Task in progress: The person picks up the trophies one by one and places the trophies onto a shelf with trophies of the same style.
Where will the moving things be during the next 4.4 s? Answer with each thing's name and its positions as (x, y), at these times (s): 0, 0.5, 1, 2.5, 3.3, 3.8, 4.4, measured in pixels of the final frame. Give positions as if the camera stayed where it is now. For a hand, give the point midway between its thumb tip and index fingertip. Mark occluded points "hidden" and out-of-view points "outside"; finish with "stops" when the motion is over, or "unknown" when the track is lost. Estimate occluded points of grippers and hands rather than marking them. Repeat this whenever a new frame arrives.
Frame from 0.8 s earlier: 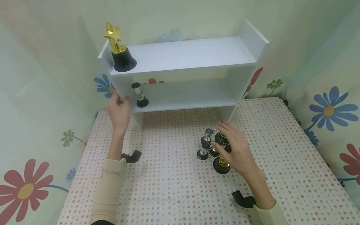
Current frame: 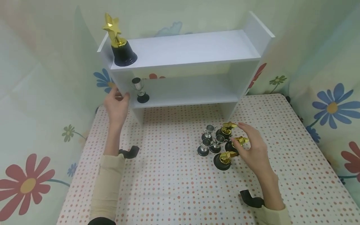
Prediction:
gold star trophy with black base: (236, 144) (236, 144) (234, 146) (241, 143) (241, 132) (211, 122) (202, 106)
right hand: (243, 132) (248, 136) (244, 142) (252, 144) (256, 134) (240, 123) (225, 107)

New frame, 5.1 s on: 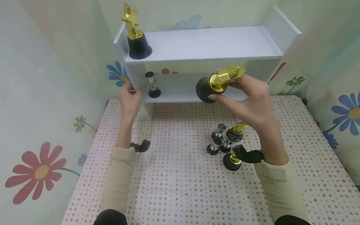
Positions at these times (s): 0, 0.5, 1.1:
gold star trophy with black base: hidden (210, 72) (197, 60)

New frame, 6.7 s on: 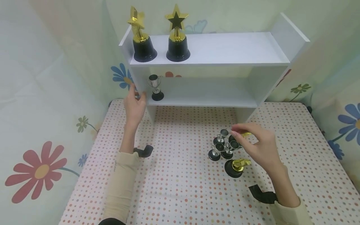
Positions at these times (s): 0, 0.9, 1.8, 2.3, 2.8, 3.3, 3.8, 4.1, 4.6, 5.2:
gold star trophy with black base: (236, 167) (236, 167) (236, 166) (236, 166) (236, 167) (237, 165) (240, 158) (237, 153) (235, 143) (233, 134)
right hand: (242, 132) (247, 155) (243, 164) (244, 168) (244, 170) (246, 170) (250, 162) (248, 156) (244, 148) (242, 136)

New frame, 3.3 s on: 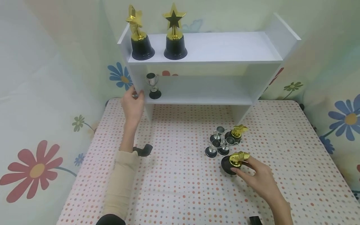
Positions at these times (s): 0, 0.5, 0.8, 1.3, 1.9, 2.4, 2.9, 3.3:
gold star trophy with black base: (234, 161) (237, 153) (234, 149) (232, 139) (230, 130) (230, 115) (229, 101) (230, 88)
right hand: (243, 165) (246, 157) (244, 151) (241, 144) (238, 131) (239, 116) (237, 103) (236, 91)

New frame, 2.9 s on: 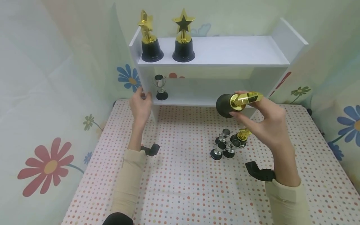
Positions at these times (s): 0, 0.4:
gold star trophy with black base: (236, 103) (237, 90)
right hand: (243, 105) (243, 93)

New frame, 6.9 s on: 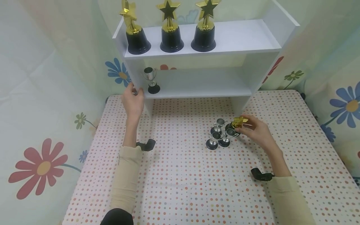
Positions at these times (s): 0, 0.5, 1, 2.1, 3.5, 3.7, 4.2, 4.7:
gold star trophy with black base: (237, 125) (236, 125) (237, 125) (241, 122) (244, 103) (245, 99) (247, 87) (248, 72)
right hand: (246, 122) (246, 127) (246, 126) (250, 123) (254, 107) (255, 104) (256, 91) (258, 78)

